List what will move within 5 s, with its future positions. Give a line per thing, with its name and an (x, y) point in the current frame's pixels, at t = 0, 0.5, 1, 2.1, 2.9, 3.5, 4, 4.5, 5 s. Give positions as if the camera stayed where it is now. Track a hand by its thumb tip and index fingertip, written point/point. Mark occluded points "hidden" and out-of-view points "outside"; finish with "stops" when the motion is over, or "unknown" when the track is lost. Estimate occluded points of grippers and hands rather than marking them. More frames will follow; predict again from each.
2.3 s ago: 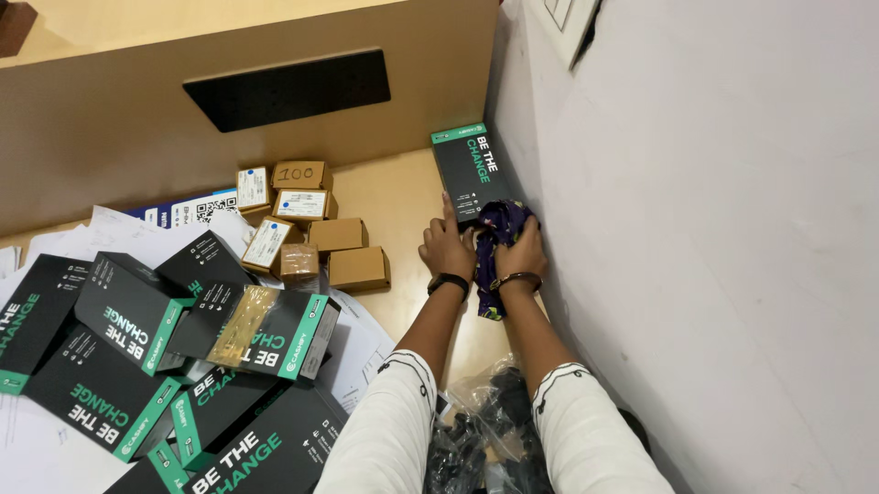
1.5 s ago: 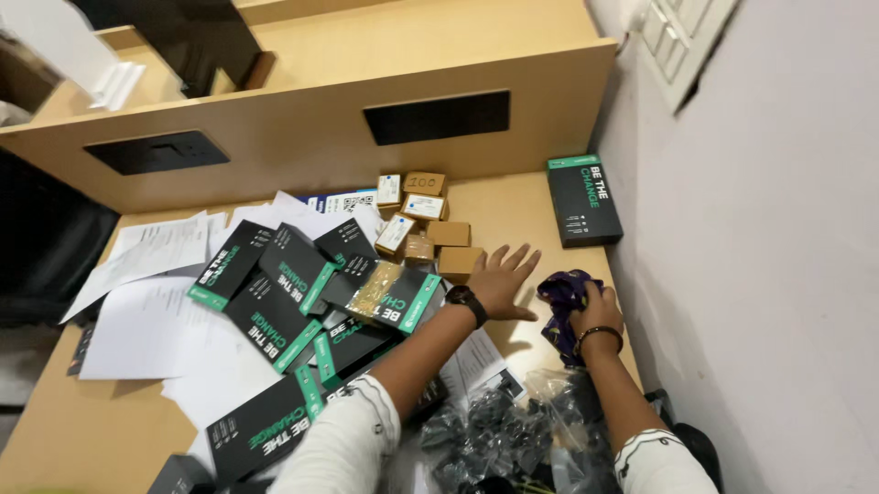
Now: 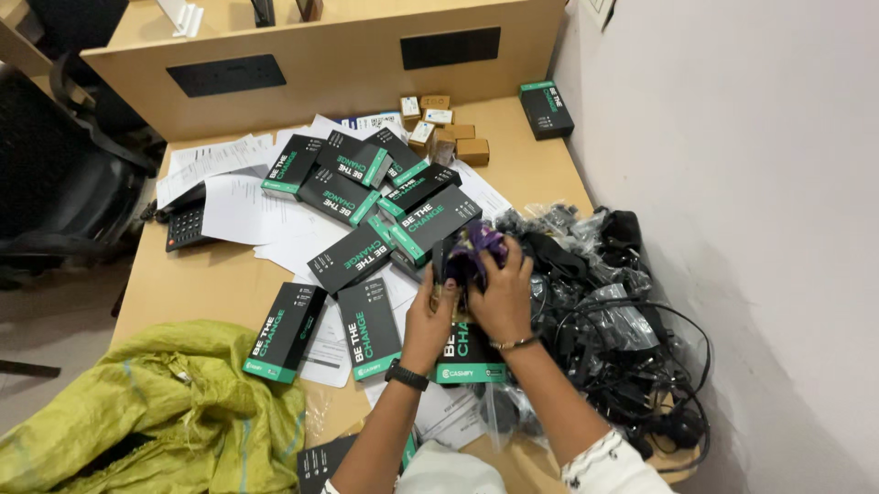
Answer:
purple patterned cloth: (477, 252) (476, 352) (508, 332) (519, 271) (506, 353) (507, 277) (515, 370) (559, 219) (557, 162)
black and green box with brown tape: (467, 316) (423, 296) (461, 301) (477, 329) (463, 279) (488, 341) (466, 281) (558, 146) (556, 114)
left hand: (453, 285)/(432, 267) (382, 276)/(398, 268) (423, 280)/(452, 282) (479, 318)/(477, 300) (446, 285)/(422, 253) (483, 322)/(492, 325) (448, 272)/(465, 267) (540, 181)/(517, 170) (539, 147)/(532, 136)
right hand: (474, 282)/(482, 253) (477, 340)/(489, 315) (489, 309)/(480, 314) (502, 284)/(517, 265) (490, 353)/(508, 328) (495, 301)/(510, 273) (522, 318)/(511, 319) (579, 190)/(565, 197) (567, 135)/(559, 143)

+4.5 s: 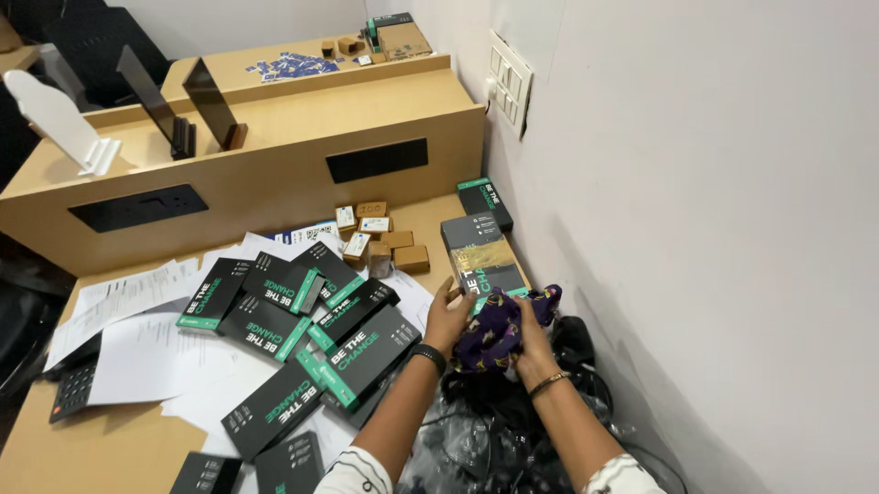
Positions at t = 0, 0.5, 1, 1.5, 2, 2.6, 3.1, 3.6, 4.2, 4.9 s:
purple patterned cloth: (497, 332) (498, 255) (496, 272) (488, 307) (605, 437) (509, 434) (363, 486) (413, 461) outside outside
black and green box with brown tape: (485, 258) (492, 206) (484, 202) stops
black and green box: (353, 314) (353, 314) (353, 314) (353, 314) (351, 316) (343, 298) (370, 420) outside outside outside
left hand: (472, 293)/(450, 279) (479, 240)/(471, 229) (487, 255)/(470, 236) (363, 352)/(328, 326) (352, 352)/(316, 338) (342, 317)/(320, 316) (343, 432)/(359, 434) outside outside outside
right hand: (513, 301)/(501, 306) (505, 229)/(498, 236) (496, 249)/(502, 252) (488, 294)/(490, 297) (587, 474)/(593, 433) (512, 459)/(516, 417) outside/(382, 464) outside/(421, 467) outside/(458, 478) outside

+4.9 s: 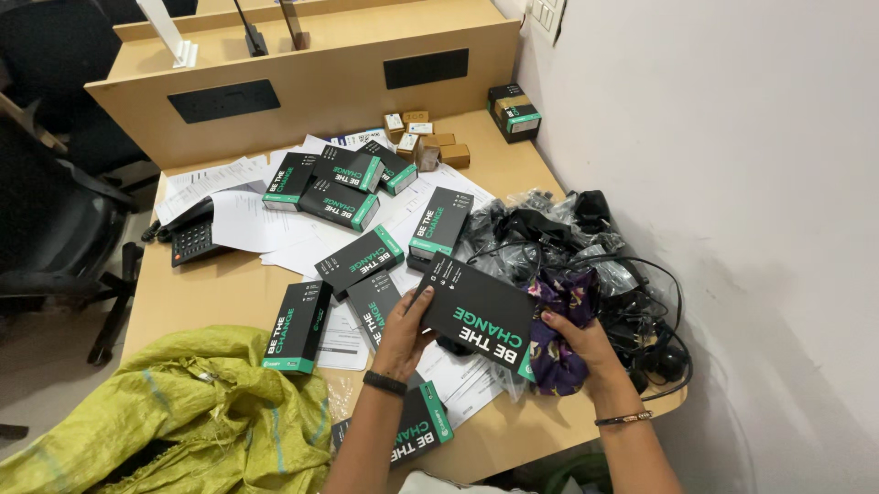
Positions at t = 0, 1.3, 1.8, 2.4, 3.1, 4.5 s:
purple patterned cloth: (560, 333) (550, 215) (539, 162) (529, 145) (518, 198) (498, 208)
black and green box: (479, 314) (527, 150) (531, 104) (527, 88) (519, 92) (519, 92)
left hand: (425, 291)/(431, 289) (510, 191)/(501, 189) (514, 135)/(501, 134) (518, 128)/(500, 125) (414, 159)/(393, 158) (400, 168)/(393, 195)
right hand: (547, 313)/(548, 303) (553, 197)/(547, 202) (536, 151)/(552, 134) (524, 149)/(537, 115) (525, 202)/(522, 187) (514, 212)/(504, 195)

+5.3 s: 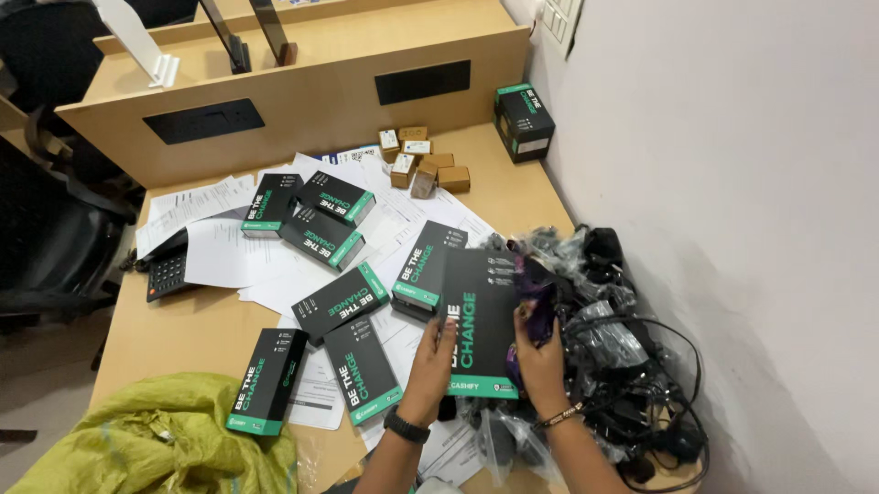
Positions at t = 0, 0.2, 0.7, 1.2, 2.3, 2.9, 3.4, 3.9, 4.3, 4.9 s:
purple patterned cloth: (533, 309) (476, 377) (470, 343) (491, 306) (538, 352) (518, 365) (536, 348) (501, 396) (521, 393) (570, 357)
black and green box: (482, 322) (432, 317) (477, 382) (478, 377) (479, 445) (460, 360) (477, 380) (436, 347) (442, 332) (478, 375)
left hand: (452, 324)/(457, 317) (410, 326)/(424, 323) (445, 358)/(461, 352) (455, 370)/(449, 361) (460, 396)/(469, 398) (440, 342)/(444, 347) (452, 350)/(457, 351) (408, 333)/(426, 341) (408, 356)/(428, 345) (412, 369)/(428, 358)
right hand: (515, 314)/(517, 311) (492, 421)/(475, 371) (484, 354)/(474, 310) (486, 326)/(504, 289) (530, 372)/(527, 348) (501, 355)/(505, 350) (513, 330)/(514, 328) (476, 377)/(477, 364) (491, 380)/(484, 376) (547, 350)/(540, 338)

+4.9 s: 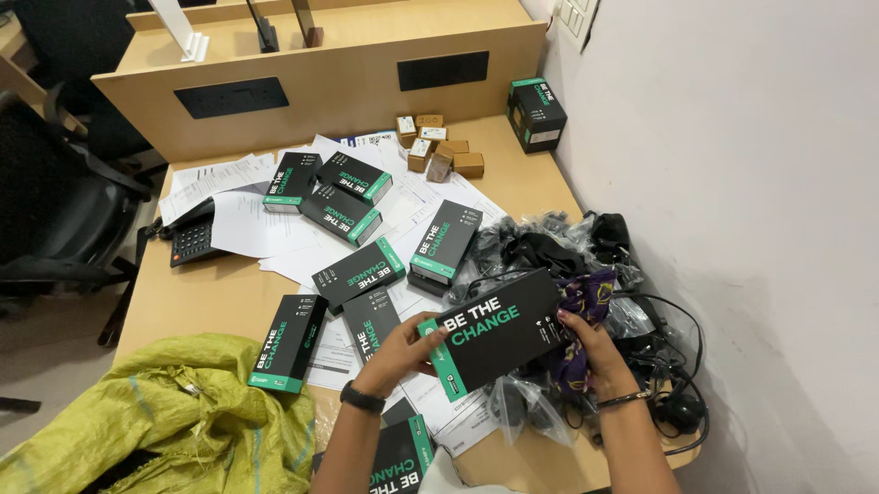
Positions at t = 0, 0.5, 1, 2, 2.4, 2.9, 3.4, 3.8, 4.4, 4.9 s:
purple patterned cloth: (581, 322) (553, 343) (592, 316) (537, 361) (556, 355) (596, 336) (554, 349) (551, 347) (588, 292) (582, 170)
black and green box: (497, 331) (512, 300) (519, 331) (460, 316) (486, 308) (517, 310) (504, 325) (486, 305) (561, 211) (570, 111)
left hand: (434, 324)/(446, 319) (476, 329)/(479, 327) (480, 351)/(481, 344) (441, 299)/(444, 294) (400, 294)/(428, 288) (464, 325)/(461, 313) (479, 331)/(480, 325) (468, 301)/(476, 298) (552, 266)/(533, 254) (561, 159)/(547, 152)
right hand: (560, 315)/(552, 306) (531, 325)/(520, 322) (565, 299)/(554, 299) (512, 350)/(511, 346) (536, 342)/(533, 330) (583, 309)/(569, 303) (530, 339)/(521, 328) (525, 339)/(517, 332) (580, 272)/(568, 268) (575, 152)/(566, 156)

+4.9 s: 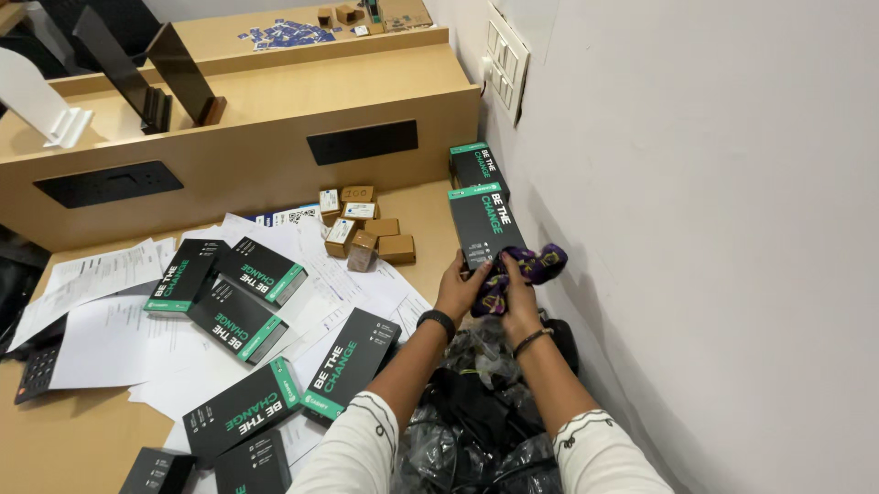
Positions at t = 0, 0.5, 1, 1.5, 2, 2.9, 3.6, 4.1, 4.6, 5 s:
purple patterned cloth: (516, 276) (487, 251) (487, 241) (424, 298) (371, 334) outside outside outside outside outside
black and green box: (486, 226) (488, 171) (483, 160) (467, 183) stops
black and green box: (350, 362) (350, 362) (350, 362) (350, 362) (333, 407) outside outside outside outside outside
left hand: (490, 265)/(478, 249) (486, 211)/(466, 203) (481, 205)/(465, 198) (319, 293)/(314, 288) (371, 441)/(318, 392) outside outside outside outside outside
right hand: (507, 256)/(500, 257) (481, 246)/(511, 210) (481, 248)/(505, 203) (421, 301)/(423, 290) (376, 337)/(386, 326) outside/(260, 479) outside outside outside outside

